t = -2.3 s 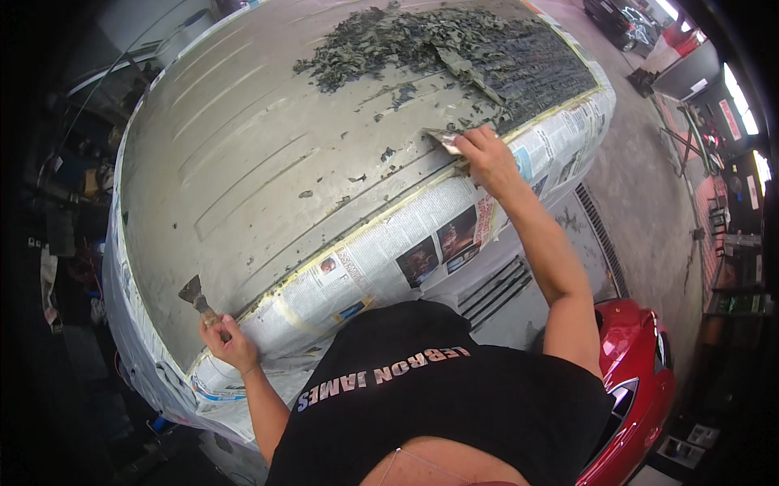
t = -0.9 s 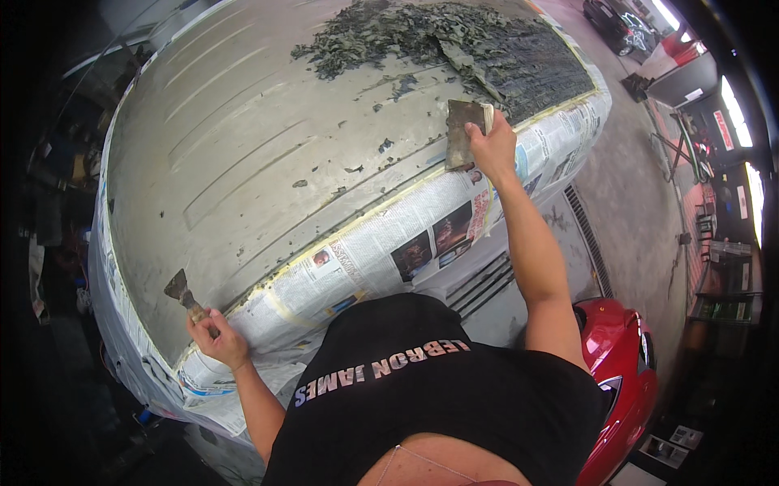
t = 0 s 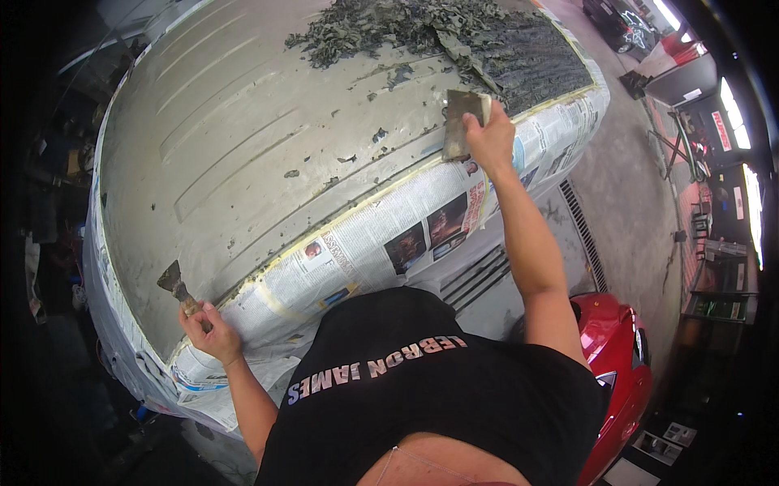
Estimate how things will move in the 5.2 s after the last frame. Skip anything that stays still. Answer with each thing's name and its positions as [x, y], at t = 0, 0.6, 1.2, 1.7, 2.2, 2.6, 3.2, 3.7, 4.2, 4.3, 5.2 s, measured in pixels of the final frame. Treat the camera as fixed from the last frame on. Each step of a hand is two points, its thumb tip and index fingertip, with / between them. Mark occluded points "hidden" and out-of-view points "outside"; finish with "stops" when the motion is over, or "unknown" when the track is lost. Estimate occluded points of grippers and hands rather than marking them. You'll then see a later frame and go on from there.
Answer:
narrow wooden-handled putty knife: [183, 293] [185, 292] [181, 291] [181, 292] [184, 289] [187, 283] [188, 279] [189, 280] [235, 236] [246, 235] [244, 233]
wide metal scraper blade: [464, 123] [460, 122] [500, 94] [438, 163] [446, 157] [442, 155] [449, 52] [475, 31] [517, 54] [524, 65] [473, 115]
left hand: [204, 303]/[207, 315] [205, 302]/[209, 317] [204, 302]/[208, 316] [204, 305]/[207, 318] [207, 303]/[209, 315] [209, 299]/[210, 311] [214, 292]/[212, 303] [215, 292]/[212, 300] [271, 230]/[269, 234] [291, 221]/[282, 228] [295, 215]/[278, 225]
right hand: [466, 114]/[475, 107] [465, 115]/[476, 108] [502, 92]/[512, 89] [464, 168]/[458, 165] [468, 161]/[461, 157] [467, 161]/[460, 157] [470, 64]/[456, 54] [476, 42]/[491, 43] [521, 50]/[523, 51] [530, 60]/[528, 57] [475, 119]/[474, 109]

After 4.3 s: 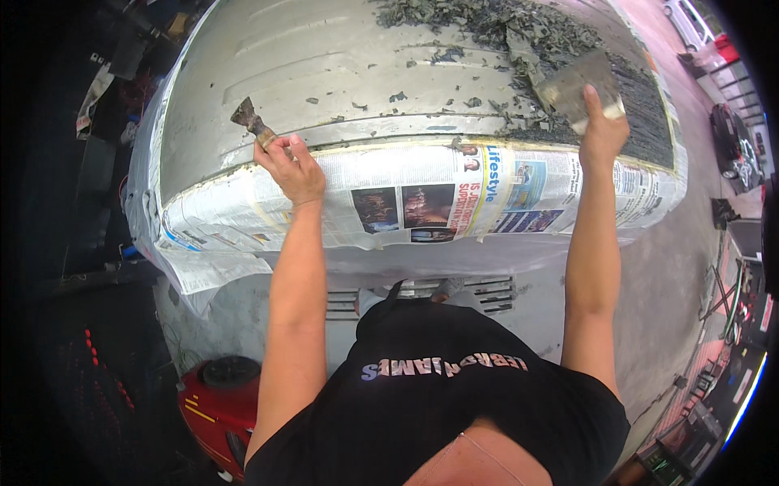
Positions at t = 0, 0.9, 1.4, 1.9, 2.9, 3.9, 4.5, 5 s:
wide metal scraper blade: [581, 90] [504, 117] [504, 117] [509, 115] [471, 121] [415, 115] [419, 117] [490, 110]
right hand: [585, 85]/[591, 86] [503, 120]/[510, 112] [501, 121]/[507, 112] [506, 118]/[512, 110] [474, 129]/[481, 126] [422, 123]/[430, 118] [422, 119]/[430, 115] [490, 112]/[497, 102]

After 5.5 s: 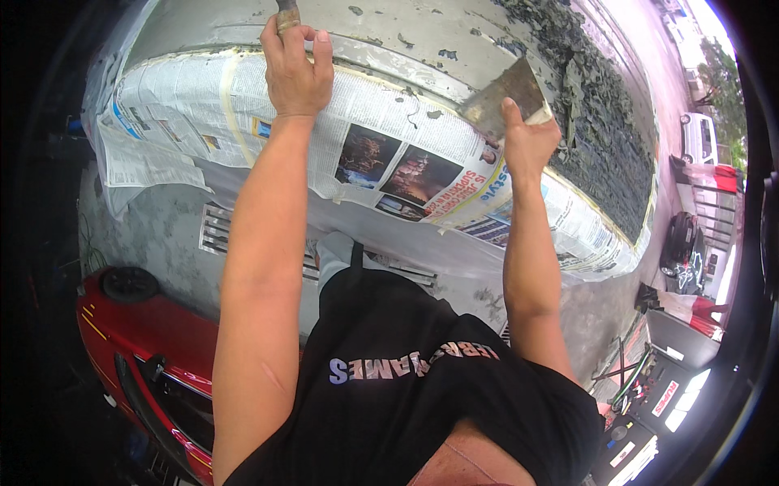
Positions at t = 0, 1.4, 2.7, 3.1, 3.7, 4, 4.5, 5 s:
narrow wooden-handled putty knife: [287, 10] [287, 4] [289, 4] [278, 13] [163, 73] stops
wide metal scraper blade: [508, 101] [526, 103] [579, 155] [550, 151] [553, 140] outside [209, 35] outside
left hand: [329, 35]/[312, 30] [329, 36]/[312, 32] [322, 34]/[311, 30] [312, 44]/[305, 41] [193, 71]/[196, 83] [190, 76]/[200, 74] [190, 81]/[200, 77] [189, 76]/[203, 69]
right hand: [508, 96]/[517, 90] [530, 102]/[535, 94] [582, 155]/[592, 159] [553, 152]/[563, 153] [558, 142]/[562, 142] outside [231, 14]/[214, 28] outside

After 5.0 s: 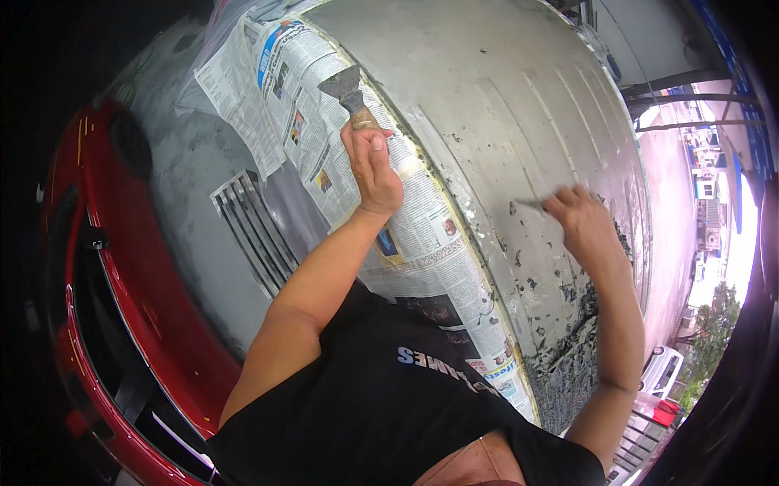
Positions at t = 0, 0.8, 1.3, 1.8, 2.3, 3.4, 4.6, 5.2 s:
narrow wooden-handled putty knife: [354, 103] [358, 105] [358, 105] [360, 104] [359, 106] [372, 105] [383, 108] [421, 120]
wide metal scraper blade: [532, 204] [490, 220] [485, 218] [463, 133] [466, 162] [472, 168] [493, 200] [548, 256]
left hand: [377, 138]/[387, 137] [381, 142]/[389, 138] [381, 142]/[389, 138] [380, 144]/[389, 142] [380, 146]/[386, 142] [382, 143]/[396, 147] [409, 165]/[399, 153] [426, 183]/[415, 160]
right hand: [564, 221]/[545, 210] [518, 214]/[493, 213] [509, 215]/[486, 212] [472, 131]/[465, 112] [473, 156]/[462, 147] [484, 165]/[472, 153] [516, 202]/[514, 189] [560, 263]/[565, 248]

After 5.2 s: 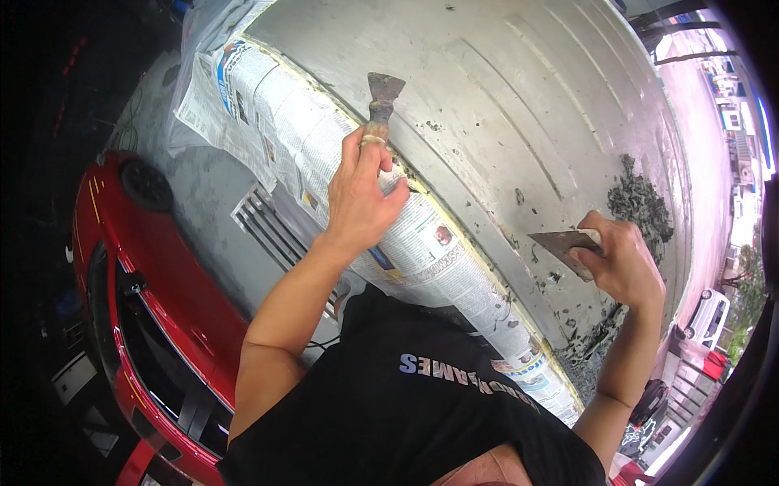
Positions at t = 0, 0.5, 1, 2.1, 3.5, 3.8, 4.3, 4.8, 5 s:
narrow wooden-handled putty knife: [381, 113] [349, 123] [342, 119] [348, 124] [340, 133] [349, 138] [409, 139] [362, 165] [367, 166]
wide metal scraper blade: [565, 248] [579, 257] [567, 257] [586, 349] [579, 349] [576, 348] [575, 344] [571, 351] [570, 350]
left hand: [407, 183]/[384, 163] [394, 186]/[369, 171] [390, 169]/[365, 166] [343, 153]/[335, 125] [328, 128]/[326, 134] [339, 133]/[338, 138] [396, 132]/[398, 133] [348, 160]/[350, 165] [357, 161]/[357, 168]
right hand: [580, 255]/[585, 237] [590, 262]/[600, 250] [579, 260]/[588, 243] [595, 352]/[597, 358] [586, 352]/[587, 355] [583, 351]/[586, 354] [582, 348]/[586, 349] [580, 354]/[583, 356] unknown

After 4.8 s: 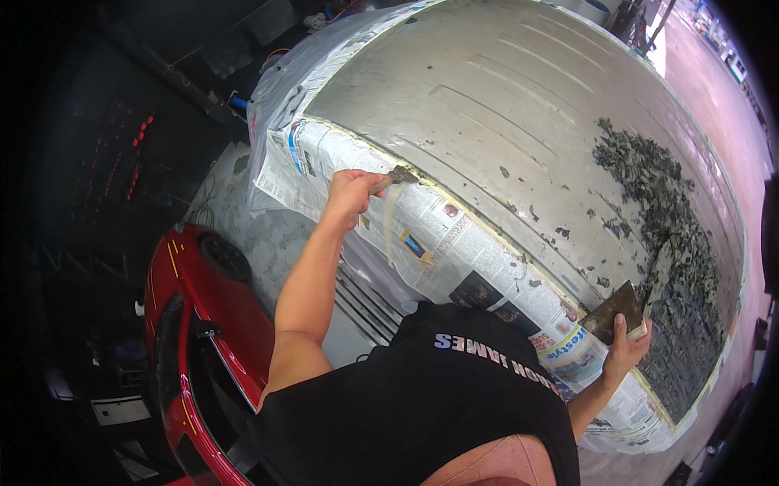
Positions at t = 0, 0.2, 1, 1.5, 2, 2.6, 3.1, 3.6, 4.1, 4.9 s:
narrow wooden-handled putty knife: [389, 180] [393, 180] [402, 176] [400, 158] [403, 180] [435, 182] [393, 176] [425, 190] [458, 210] [438, 195]
left hand: [379, 176]/[382, 182] [385, 177]/[388, 184] [394, 174]/[397, 178] [394, 155]/[395, 159] [395, 179]/[397, 184] [428, 184]/[428, 184] [392, 186]/[384, 175] [427, 204]/[418, 186] [451, 224]/[445, 207] [441, 214]/[433, 198]

